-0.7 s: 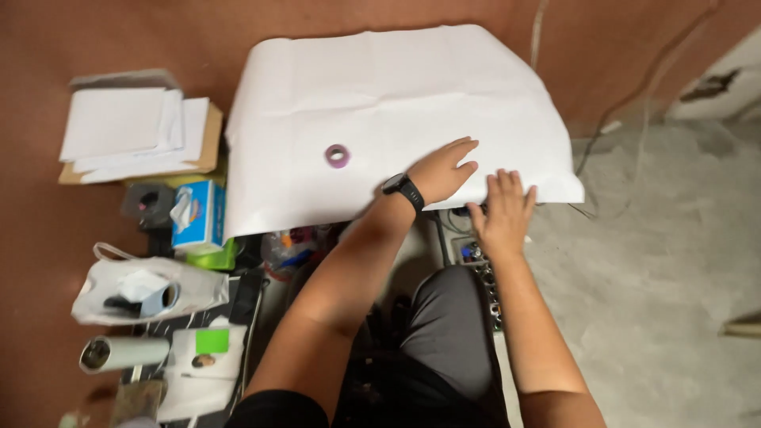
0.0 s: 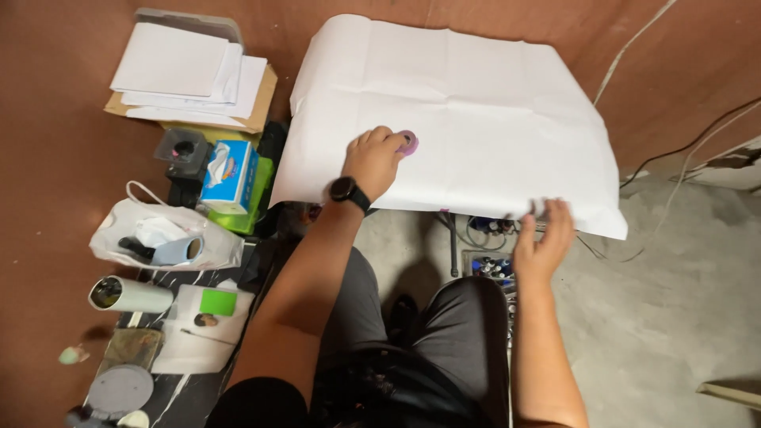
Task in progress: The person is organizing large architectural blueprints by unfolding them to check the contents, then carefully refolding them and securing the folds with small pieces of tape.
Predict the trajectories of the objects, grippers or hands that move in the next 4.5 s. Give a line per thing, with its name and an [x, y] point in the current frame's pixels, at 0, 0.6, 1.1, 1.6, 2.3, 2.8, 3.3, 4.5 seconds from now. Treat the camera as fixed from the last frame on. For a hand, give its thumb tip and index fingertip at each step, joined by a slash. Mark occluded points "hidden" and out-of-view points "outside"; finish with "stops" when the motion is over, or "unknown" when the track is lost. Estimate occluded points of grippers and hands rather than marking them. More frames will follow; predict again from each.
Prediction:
purple tape roll: [407, 143] [425, 227] [389, 233] [389, 261] [410, 173] [408, 160] stops
small piece of purple tape: hidden hidden hidden hidden [370, 313] [413, 279] [369, 229] [369, 205]
left hand: [402, 158]/[404, 152] [421, 238]/[423, 231] [398, 242]/[384, 241] [396, 260]/[378, 265] [410, 182]/[400, 179] [366, 205]/[363, 173] [342, 203]/[343, 176] [319, 187]/[316, 178]
right hand: [525, 216]/[546, 202] [433, 235]/[440, 226] [433, 241]/[435, 245] [400, 263]/[402, 256] [375, 309]/[366, 305] [415, 279]/[416, 259] [374, 223]/[369, 221] [369, 202]/[368, 198]

